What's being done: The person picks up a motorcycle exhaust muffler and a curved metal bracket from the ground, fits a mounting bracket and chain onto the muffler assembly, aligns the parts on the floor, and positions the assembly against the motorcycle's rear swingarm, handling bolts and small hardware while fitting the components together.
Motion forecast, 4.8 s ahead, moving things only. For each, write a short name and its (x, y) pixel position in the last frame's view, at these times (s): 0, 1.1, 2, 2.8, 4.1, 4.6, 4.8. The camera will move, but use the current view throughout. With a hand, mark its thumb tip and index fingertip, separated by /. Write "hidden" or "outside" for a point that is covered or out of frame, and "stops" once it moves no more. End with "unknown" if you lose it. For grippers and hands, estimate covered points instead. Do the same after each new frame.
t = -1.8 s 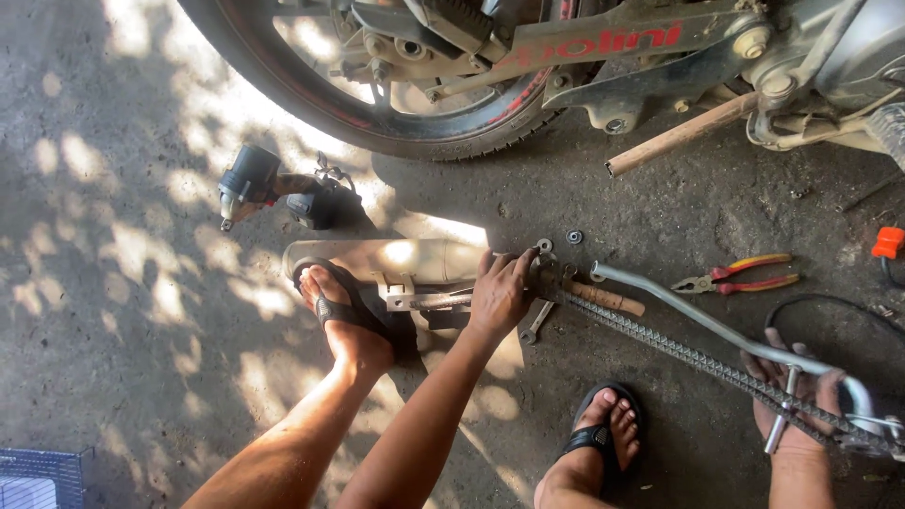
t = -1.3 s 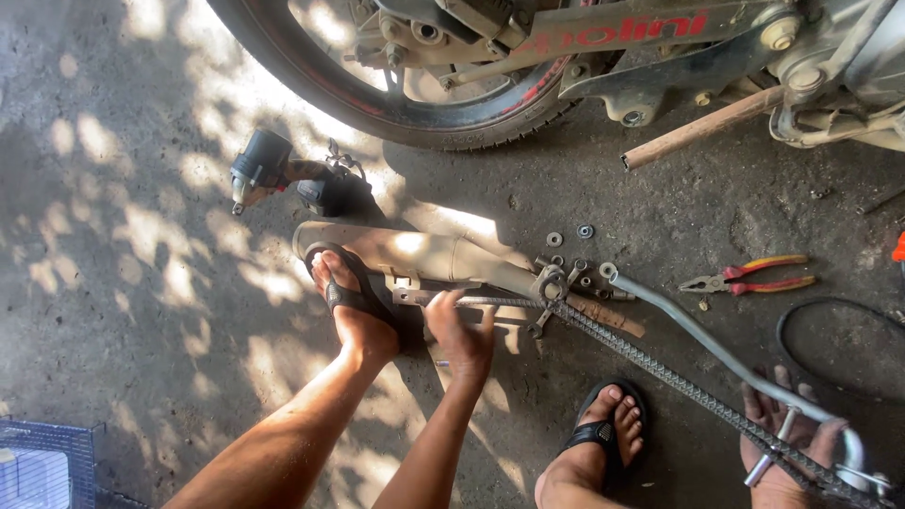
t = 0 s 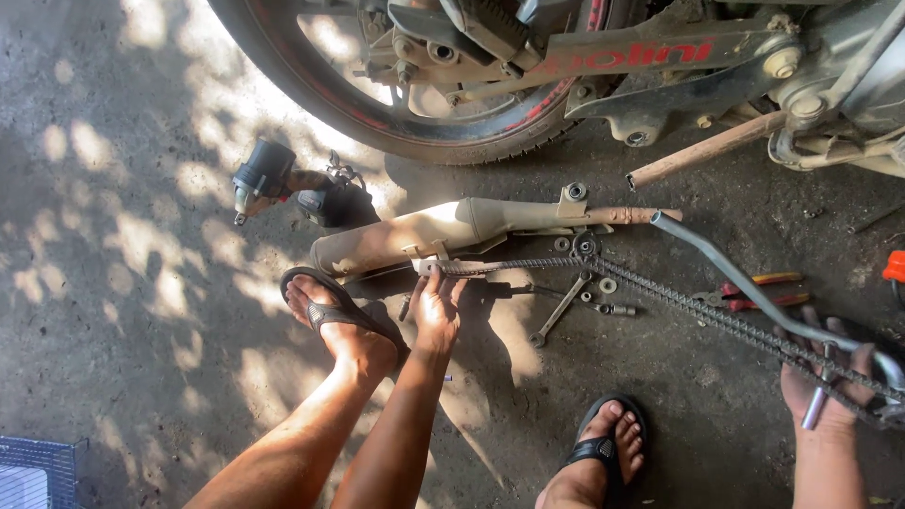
curved silver tube bracket with chain: (781, 320) (796, 271) (793, 251) (754, 243) (799, 240) (775, 242) (774, 242)
metal rod bracket with ring end: (506, 264) (509, 257) (503, 252) (497, 251) stops
right hand: (872, 353)/(832, 332) (896, 297)/(861, 285) (897, 259)/(838, 239) (802, 297)/(787, 307) (677, 279)/(725, 194) (669, 267)/(690, 188) (672, 266)/(689, 189)

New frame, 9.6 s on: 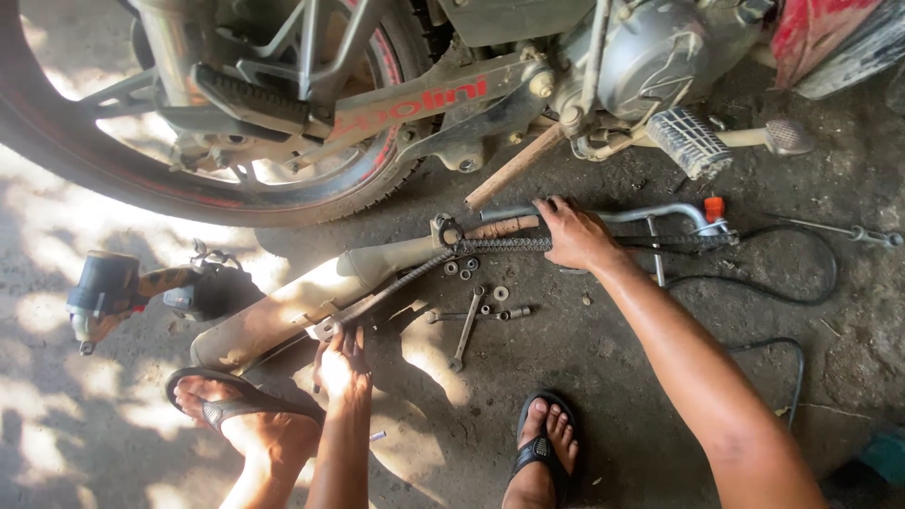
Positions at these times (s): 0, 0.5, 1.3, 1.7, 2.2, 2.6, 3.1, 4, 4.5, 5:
short dark bolt: (315, 381) (315, 381) (315, 381) (315, 381) (315, 381) (315, 381) (315, 381) hidden hidden (321, 329)
left hand: (334, 330)/(336, 328) (334, 329)/(334, 332) (337, 329)/(338, 335) (341, 330)/(340, 334) (346, 326)/(343, 332) (348, 327)/(340, 326) (347, 331)/(329, 336) (347, 332)/(299, 333) (343, 334)/(261, 311) (344, 331)/(304, 314)

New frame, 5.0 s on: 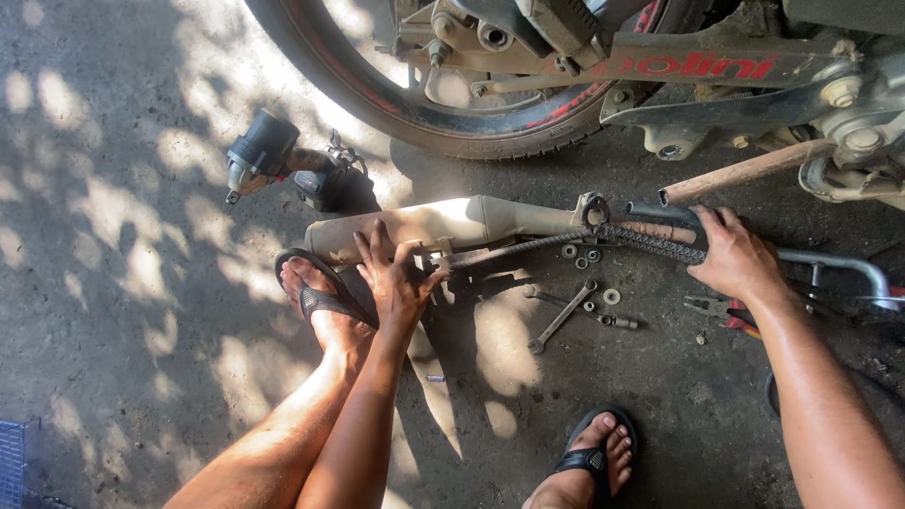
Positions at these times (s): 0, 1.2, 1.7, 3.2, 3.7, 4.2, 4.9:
left hand: (447, 275)/(417, 244) (437, 279)/(427, 265) (437, 280)/(423, 266) (439, 282)/(432, 270) stops

